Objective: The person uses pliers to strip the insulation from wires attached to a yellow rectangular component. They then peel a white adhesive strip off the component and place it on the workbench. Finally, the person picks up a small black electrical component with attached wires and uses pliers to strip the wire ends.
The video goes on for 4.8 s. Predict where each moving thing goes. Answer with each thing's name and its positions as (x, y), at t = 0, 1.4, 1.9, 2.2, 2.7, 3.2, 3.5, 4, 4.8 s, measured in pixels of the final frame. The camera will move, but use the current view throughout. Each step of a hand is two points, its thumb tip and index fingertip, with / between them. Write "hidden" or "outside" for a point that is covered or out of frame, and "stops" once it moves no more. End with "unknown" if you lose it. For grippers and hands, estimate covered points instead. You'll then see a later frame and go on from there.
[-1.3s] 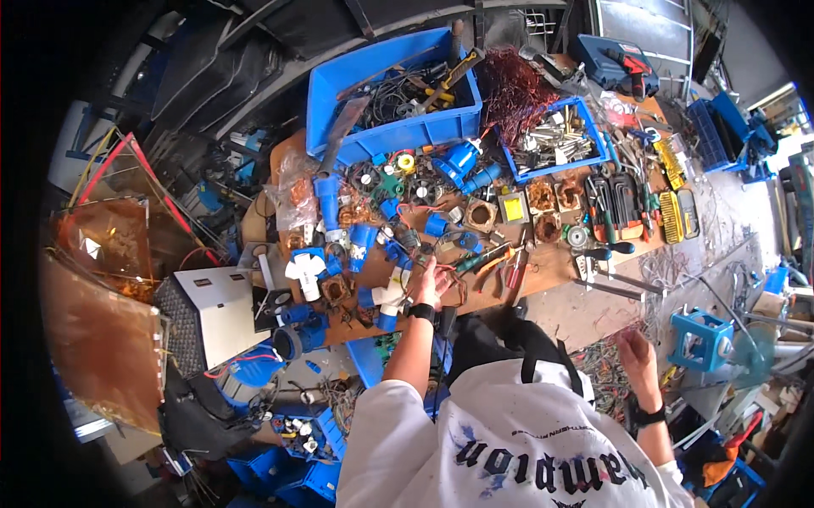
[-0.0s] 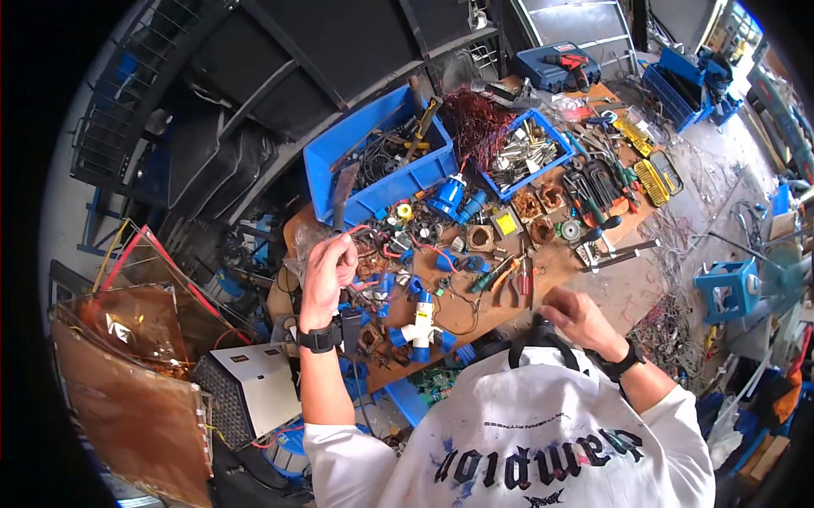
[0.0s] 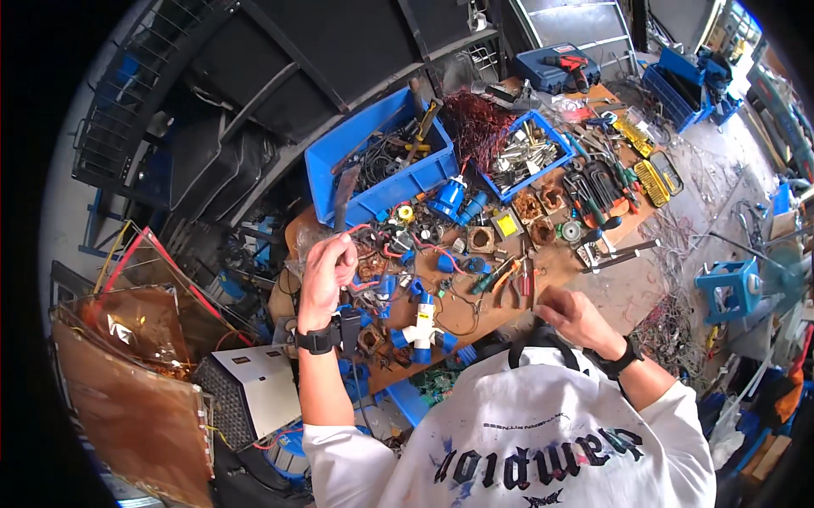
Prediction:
small black electrical component with red wires: (369, 277) (480, 247) (478, 247) (477, 249) (479, 251) (474, 256) (463, 278) (444, 306) (444, 303)
left hand: (344, 235)/(347, 263) (363, 191)/(373, 221) (391, 220)/(392, 221) (455, 264)/(436, 248) (457, 266)/(445, 253) (494, 306)/(450, 252) (486, 310)/(460, 263) (462, 315)/(452, 298) (452, 310)/(446, 295)
right hand: (541, 310)/(545, 309) (475, 278)/(476, 222) (474, 273)/(475, 230) (474, 279)/(475, 230) (473, 284)/(476, 228) (472, 275)/(476, 244) (461, 294)/(465, 265) (467, 312)/(462, 301) (538, 301)/(545, 298)

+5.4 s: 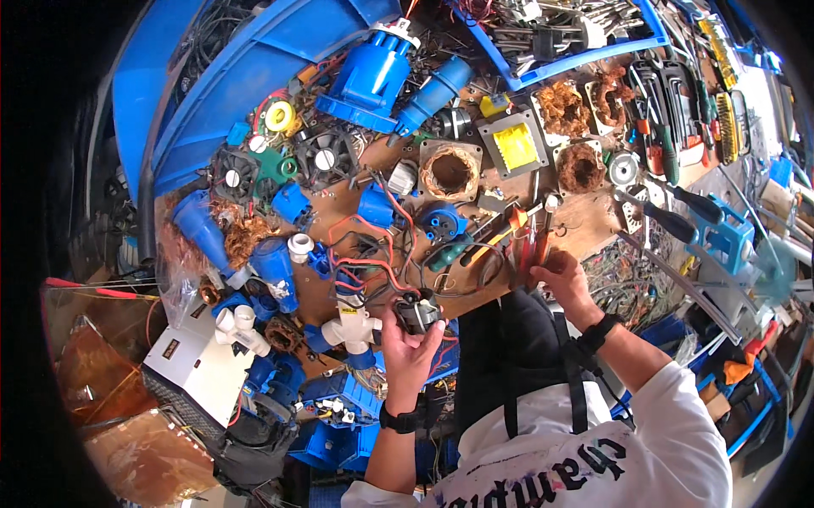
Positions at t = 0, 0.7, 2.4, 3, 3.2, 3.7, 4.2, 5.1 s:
small black electrical component with red wires: (416, 312) (412, 320) (408, 315) (414, 314) (417, 317) (409, 328) (413, 337) (444, 333)
orange-handled pliers: (501, 232) (501, 232) (567, 255) (567, 254) (569, 256) (553, 340) (534, 422) (548, 415)
metal chisel with brownish handle: (542, 248) (555, 255) (583, 253) (582, 246) (582, 248) (570, 321) (545, 407) (552, 394)
left hand: (440, 325)/(415, 296) (438, 331)/(413, 302) (428, 322)/(411, 300) (435, 324)/(414, 298) (436, 328)/(416, 300) (435, 340)/(406, 308) (446, 349)/(402, 318) (462, 347)/(421, 311)
right hand: (533, 270)/(540, 263) (539, 277)/(533, 254) (567, 291)/(568, 275) (562, 277)/(563, 264) (565, 277)/(566, 266) (572, 375)/(549, 335) (557, 454)/(514, 413) (576, 441)/(553, 419)

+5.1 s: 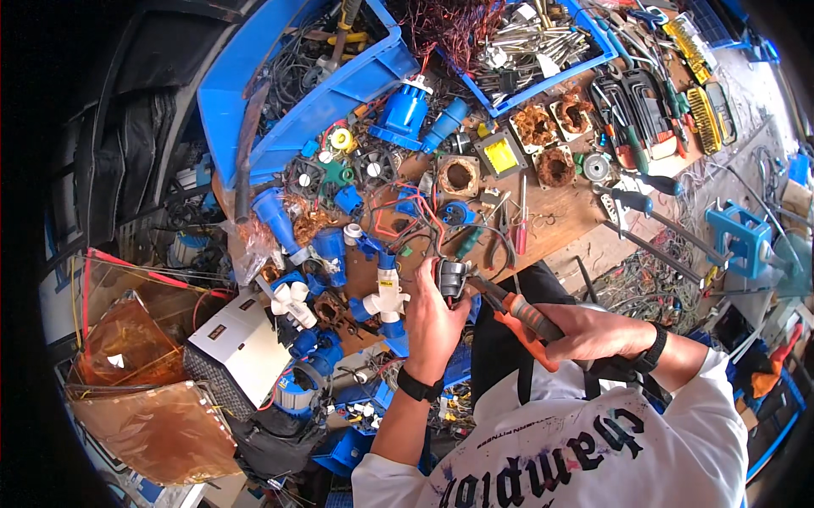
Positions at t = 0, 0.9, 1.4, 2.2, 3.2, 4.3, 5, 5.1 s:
small black electrical component with red wires: (449, 278) (452, 282) (449, 285) (413, 308) (390, 336) (381, 321) (397, 318) (400, 318)
orange-handled pliers: (515, 324) (516, 314) (512, 315) (565, 257) (553, 245) stops
metal chisel with brownish handle: (516, 306) (519, 307) (515, 308) (571, 243) (541, 236) stops
left hand: (463, 292)/(433, 259) (480, 292)/(433, 268) (476, 294)/(435, 272) (441, 313)/(407, 293) (415, 343)/(383, 316) (375, 338)/(363, 296) (374, 318)/(388, 301) (375, 317)/(391, 302)
right hand: (544, 357)/(526, 339) (531, 352)/(521, 326) (529, 348)/(526, 330) (553, 265)/(555, 269) (536, 265)/(533, 250) (385, 343)/(388, 319) (393, 338)/(392, 303) (394, 341)/(395, 297)

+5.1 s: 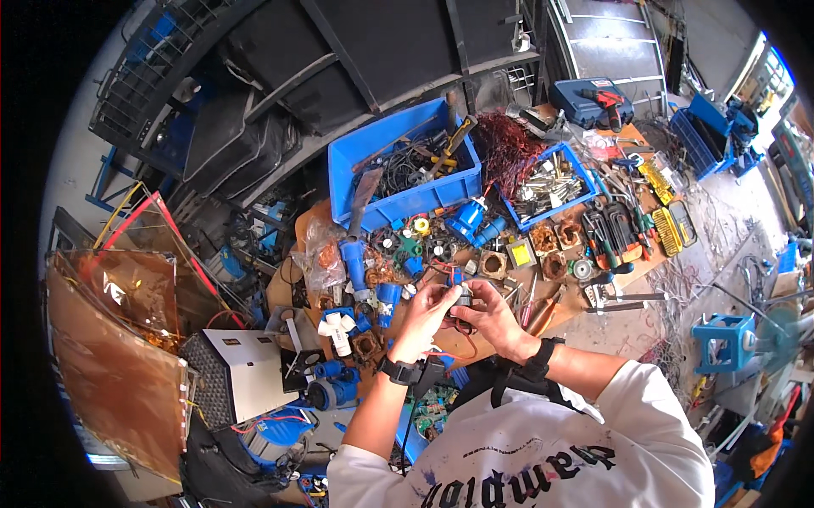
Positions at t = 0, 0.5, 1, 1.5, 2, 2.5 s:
small black electrical component with red wires: (462, 297) (468, 291) (470, 297) (479, 295) (479, 297) (480, 290)
left hand: (453, 286)/(456, 291) (449, 285)/(458, 284) (445, 289)/(453, 290) (449, 299)/(445, 273) (449, 299)/(455, 286) (451, 297)/(445, 282)
right hand: (454, 310)/(460, 287) (465, 297)/(472, 275) (465, 293)/(467, 282) (483, 281)/(479, 275) (480, 288)/(476, 282) (486, 278)/(483, 276)

